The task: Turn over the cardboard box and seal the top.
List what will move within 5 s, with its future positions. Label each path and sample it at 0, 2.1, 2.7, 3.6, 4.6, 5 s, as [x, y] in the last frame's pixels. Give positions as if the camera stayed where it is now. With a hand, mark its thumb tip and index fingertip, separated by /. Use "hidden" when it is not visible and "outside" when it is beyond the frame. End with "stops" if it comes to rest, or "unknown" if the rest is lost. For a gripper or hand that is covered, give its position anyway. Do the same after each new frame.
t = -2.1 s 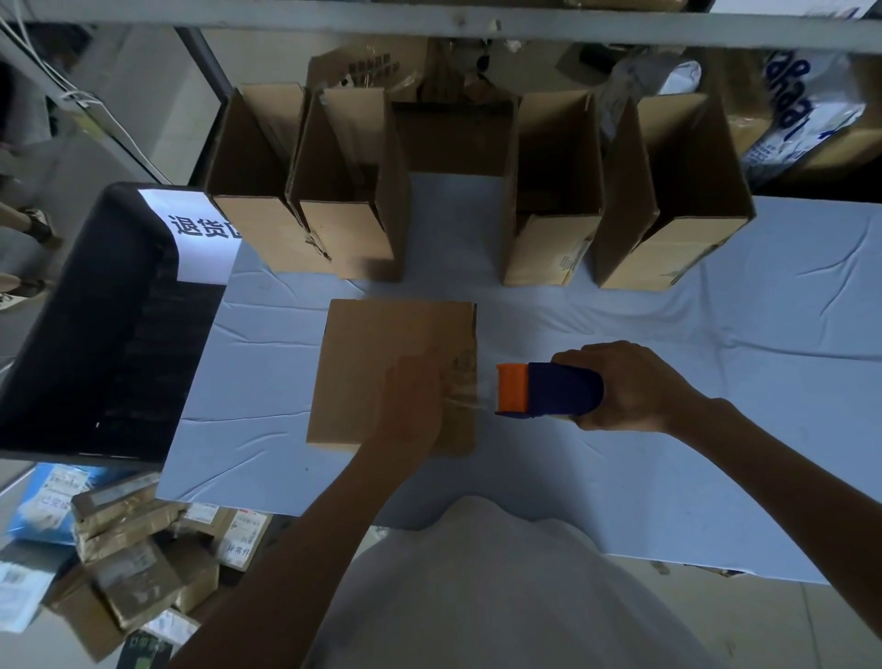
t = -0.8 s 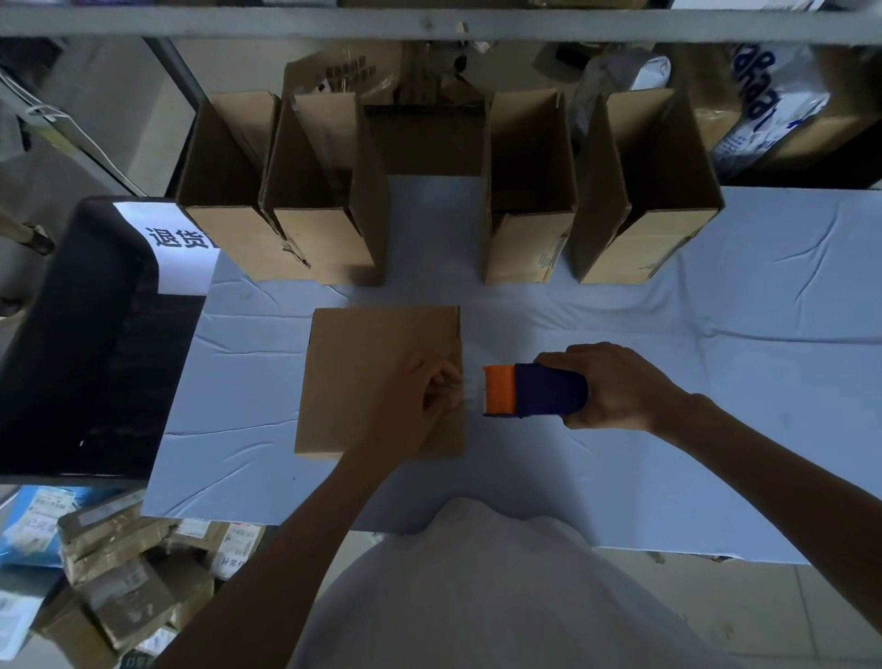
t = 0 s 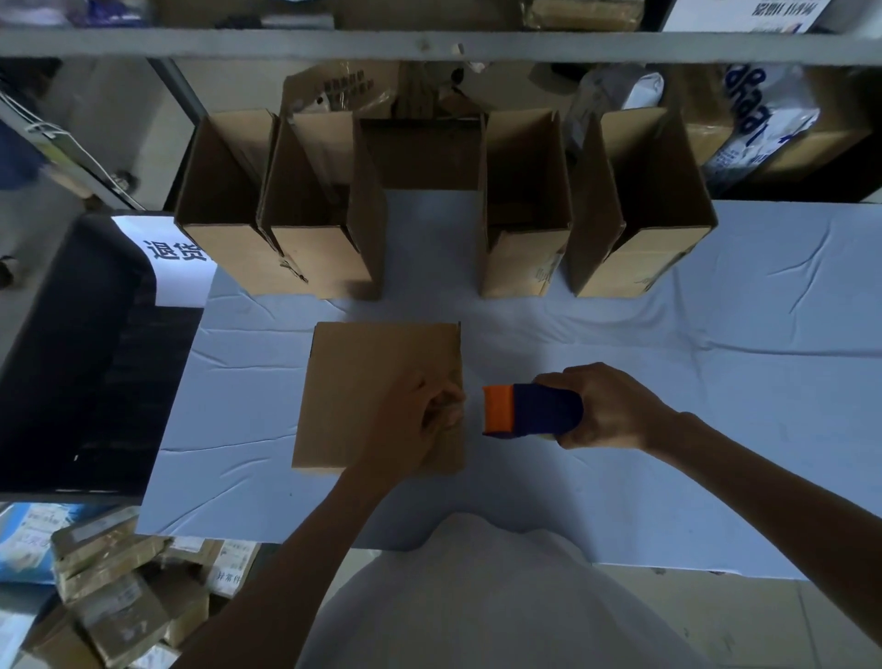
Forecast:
orange and blue tape dispenser: [532, 410] [518, 385] [549, 378] [537, 381] [540, 345] [546, 374]
brown cardboard box: [380, 395] [370, 400] [370, 400] [371, 395] [358, 394] [362, 396]
left hand: [448, 404]/[457, 393] [443, 365]/[450, 370] [411, 374]/[418, 377] [415, 363]/[411, 353] [425, 400]/[445, 393] [439, 344]/[423, 302]
right hand: [554, 441]/[532, 399] [535, 422]/[516, 346] [567, 411]/[550, 352] [552, 411]/[538, 351] [559, 373]/[539, 326] [552, 417]/[559, 346]

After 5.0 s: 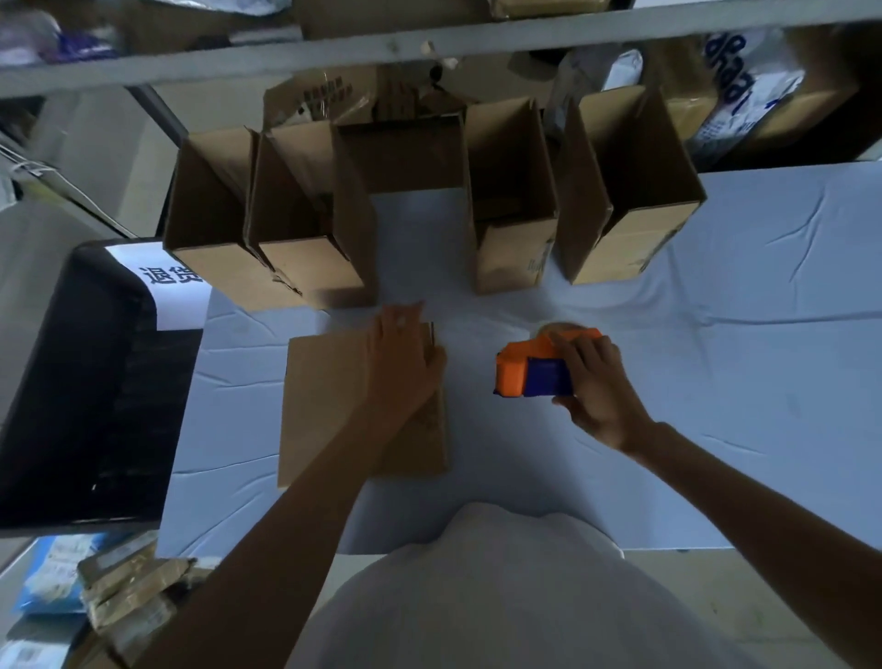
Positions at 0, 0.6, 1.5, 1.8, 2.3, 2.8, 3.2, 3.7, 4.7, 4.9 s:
orange and blue tape dispenser: [546, 366] [525, 390] stops
brown cardboard box: [364, 404] [386, 338] [365, 374] [363, 372] [360, 379] [358, 380] [352, 377] stops
left hand: [436, 345]/[417, 304] [341, 329]/[326, 353] [357, 367]/[288, 350] [337, 357]/[255, 342] [366, 390]/[372, 389] [345, 371]/[359, 360] [334, 349]/[353, 338] [335, 353]/[354, 355] [360, 343]/[360, 338] [357, 341]/[359, 332]
right hand: [556, 407]/[557, 336] [490, 368]/[493, 322] [402, 369]/[454, 343] [413, 355]/[453, 327] [401, 385]/[395, 366] [380, 356]/[374, 350] [351, 329]/[361, 329] [378, 337]/[379, 325] [391, 332]/[391, 325] [384, 331]/[385, 314]

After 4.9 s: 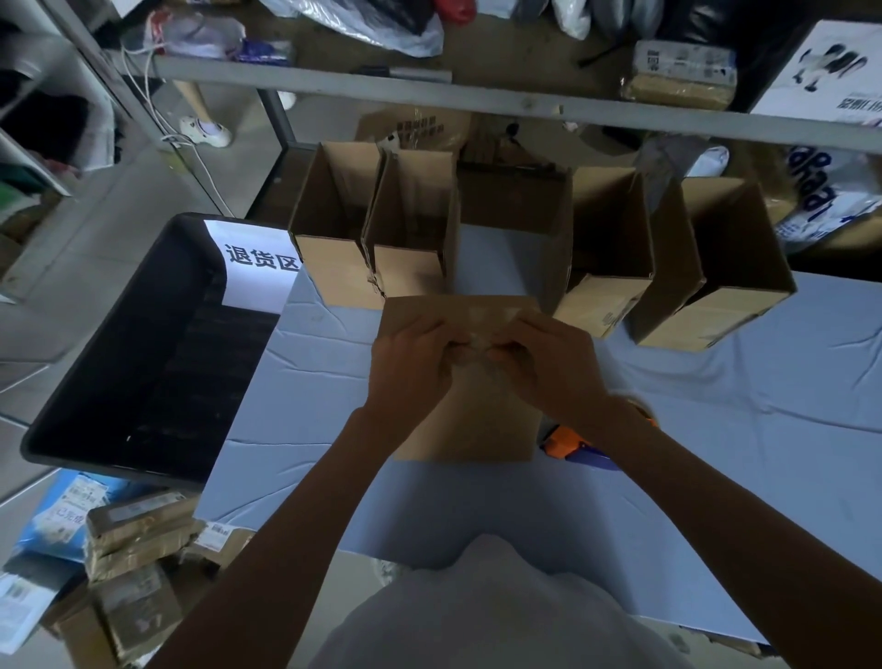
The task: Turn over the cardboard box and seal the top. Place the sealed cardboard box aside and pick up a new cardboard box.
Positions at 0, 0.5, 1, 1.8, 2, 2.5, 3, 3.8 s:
brown cardboard box: [463, 377] [464, 374] [478, 380] [515, 327] [506, 331] [499, 285] [509, 247] [511, 249]
left hand: [456, 351]/[462, 343] [451, 353]/[459, 325] [461, 318]/[460, 275] [531, 406]/[522, 350] [466, 340]/[447, 309] [463, 280]/[451, 261] [500, 236]/[483, 188] [490, 239]/[484, 193]
right hand: [490, 347]/[492, 332] [486, 353]/[486, 319] [518, 306]/[509, 297] [552, 323]/[563, 283] [551, 319]/[552, 273] [536, 313]/[561, 240] [544, 252]/[548, 204] [541, 248]/[542, 231]

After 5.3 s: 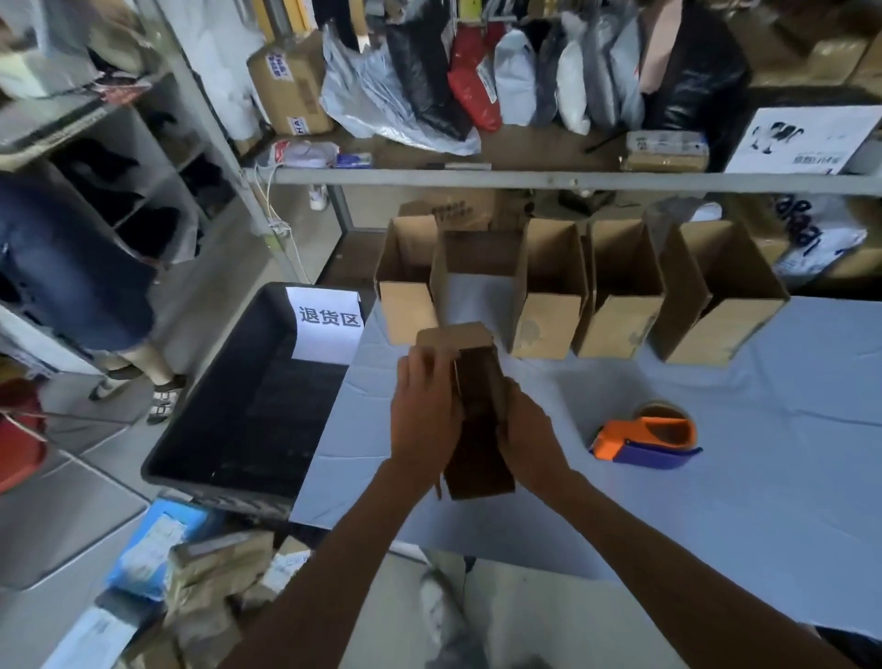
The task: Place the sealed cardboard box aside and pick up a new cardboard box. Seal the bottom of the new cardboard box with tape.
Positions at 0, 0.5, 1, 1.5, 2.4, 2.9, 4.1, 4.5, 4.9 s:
brown cardboard box: [463, 411] [488, 407] [484, 419] [489, 381] [503, 403] [501, 405] stops
left hand: [460, 386]/[451, 354] [497, 390]/[475, 387] [482, 350]/[489, 311] [510, 331]/[515, 297] [555, 348]/[564, 341] [549, 353]/[562, 355] [554, 382]/[563, 372] [558, 386]/[562, 374] [558, 376]/[567, 366]

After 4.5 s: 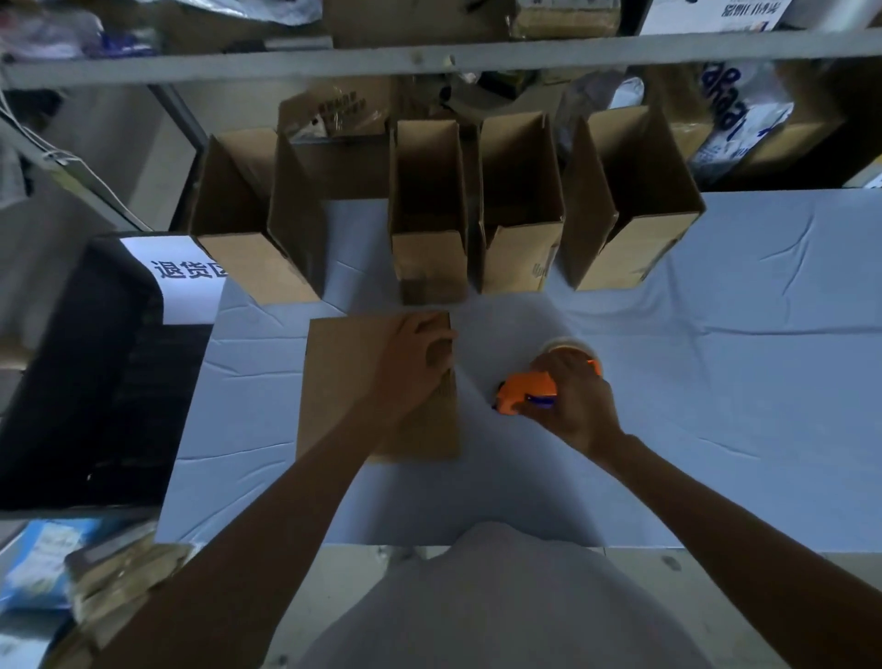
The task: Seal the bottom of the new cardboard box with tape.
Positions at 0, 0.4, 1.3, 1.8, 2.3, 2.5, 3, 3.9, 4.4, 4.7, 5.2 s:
orange and blue tape dispenser: [547, 385] [541, 372] [506, 339] [526, 349] [545, 359] [547, 365] [535, 372] [513, 372] [542, 376] [539, 353] [538, 329]
left hand: [445, 349]/[451, 333] [441, 340]/[452, 325] [441, 325]/[443, 323] [427, 341]/[436, 345] [391, 366]/[388, 379] [409, 369]/[408, 382] [393, 369]/[407, 377] [445, 385]/[448, 371] [447, 396]/[460, 386] [456, 330]/[467, 336] [461, 325]/[474, 330]
right hand: [512, 408]/[535, 371] [550, 401]/[551, 379] [514, 388]/[510, 319] unknown

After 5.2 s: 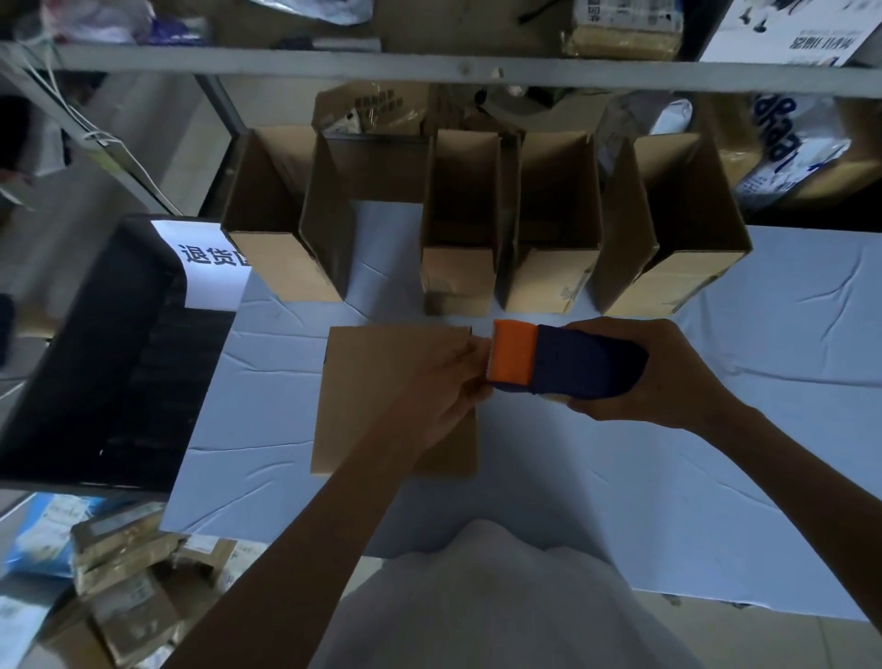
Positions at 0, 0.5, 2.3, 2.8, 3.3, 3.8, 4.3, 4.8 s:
orange and blue tape dispenser: [565, 360] [541, 368] [560, 361] [554, 362] [552, 364] [529, 367] [551, 349] [570, 395]
left hand: [487, 349]/[500, 357] [462, 351]/[473, 355] [426, 358]/[423, 373] [418, 359]/[427, 362] [452, 366]/[455, 349] [435, 375]/[441, 352] [471, 375]/[470, 355] [468, 351]/[443, 337]
right hand: [567, 408]/[559, 322] [556, 412]/[534, 341] [578, 395]/[557, 341] [573, 393]/[554, 340] [570, 393]/[551, 340] [553, 381]/[538, 355] [564, 385]/[555, 315] [569, 436]/[581, 400]

